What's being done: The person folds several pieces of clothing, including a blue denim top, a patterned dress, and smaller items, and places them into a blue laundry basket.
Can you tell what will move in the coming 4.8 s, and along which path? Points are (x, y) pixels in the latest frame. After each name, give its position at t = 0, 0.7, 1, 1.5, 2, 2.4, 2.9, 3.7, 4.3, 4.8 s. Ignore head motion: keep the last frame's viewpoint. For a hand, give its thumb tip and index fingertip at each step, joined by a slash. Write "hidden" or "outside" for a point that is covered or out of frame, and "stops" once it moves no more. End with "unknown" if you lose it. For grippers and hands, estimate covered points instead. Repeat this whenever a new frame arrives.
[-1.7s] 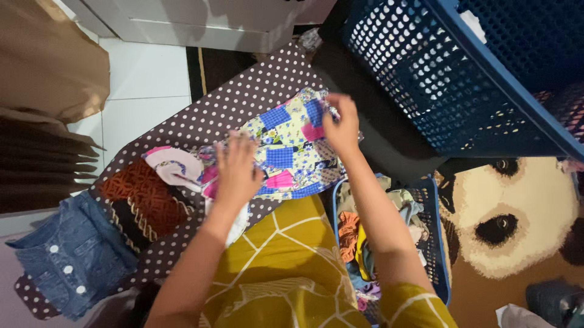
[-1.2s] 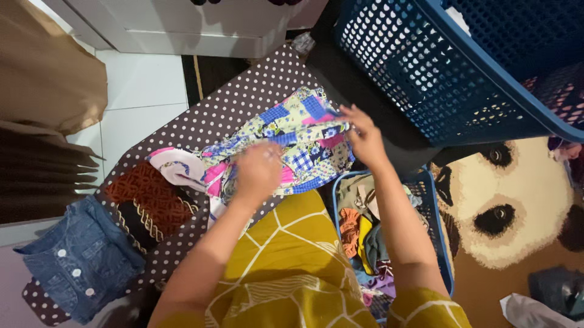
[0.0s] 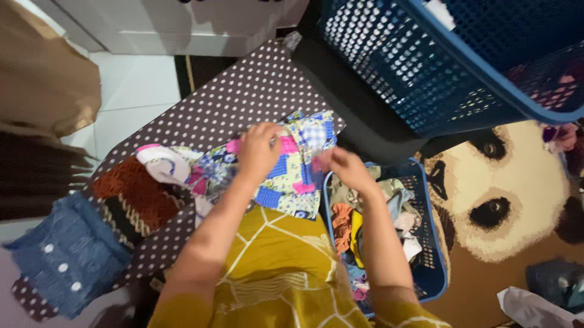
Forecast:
floral patchwork dress: (255, 167) (256, 165) (256, 170) (253, 169) (252, 167) (250, 162) (246, 162) (241, 163) (232, 165) (239, 163)
left hand: (280, 135)/(283, 131) (242, 139)/(230, 146) (255, 156)/(256, 151) (272, 166)/(274, 147) (268, 165)/(272, 153) (249, 159)/(240, 159) (243, 156)/(237, 158) (188, 199)/(193, 197) (193, 201)/(201, 204) (187, 199)/(179, 189)
right hand: (325, 167)/(319, 164) (306, 98)/(314, 101) (292, 130)/(288, 115) (320, 147)/(325, 131) (323, 192)/(318, 186) (320, 117)/(324, 114) (274, 134)/(270, 123) (214, 195)/(199, 175) (227, 231)/(200, 207) (194, 179)/(199, 181)

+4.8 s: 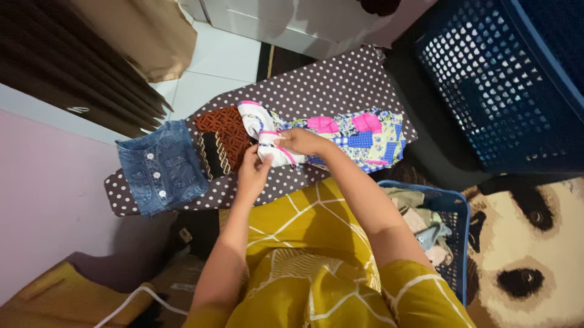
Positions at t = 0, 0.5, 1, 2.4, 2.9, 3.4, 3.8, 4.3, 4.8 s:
floral patchwork dress: (319, 138) (318, 139) (320, 138) (334, 148) (321, 128) (323, 121) (323, 118) (321, 116) (327, 125)
left hand: (268, 157)/(261, 148) (265, 156)/(253, 143) (254, 122)/(247, 119) (332, 168)/(344, 164) (300, 124)/(308, 128) (311, 152)/(304, 140) (306, 147)/(300, 154) (317, 150)/(317, 132) (307, 138)/(299, 123)
right hand: (275, 143)/(277, 146) (281, 181)/(268, 157) (281, 177)/(268, 156) (285, 199)/(278, 189) (320, 189)/(314, 182) (323, 131)/(319, 128) (323, 156)/(333, 131) (324, 166)/(311, 150) (343, 118)/(339, 115)

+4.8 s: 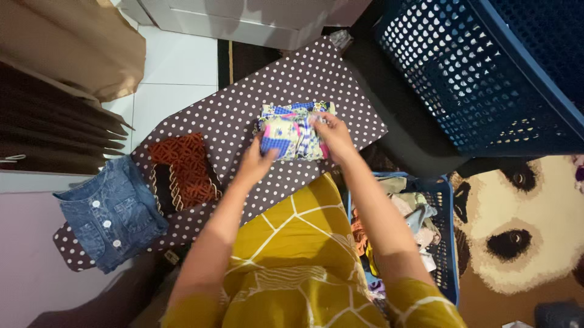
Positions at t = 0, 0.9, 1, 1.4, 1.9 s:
floral patchwork dress: (295, 132) (299, 134) (299, 133) (306, 135) (304, 144)
left hand: (274, 149)/(266, 133) (266, 128)/(255, 131) (267, 134)/(257, 138) (283, 140)/(275, 139) (267, 150)/(266, 154)
right hand: (310, 124)/(307, 120) (325, 128)/(330, 138) (329, 132)/(332, 144) (329, 123)/(326, 132) (329, 137)/(319, 130)

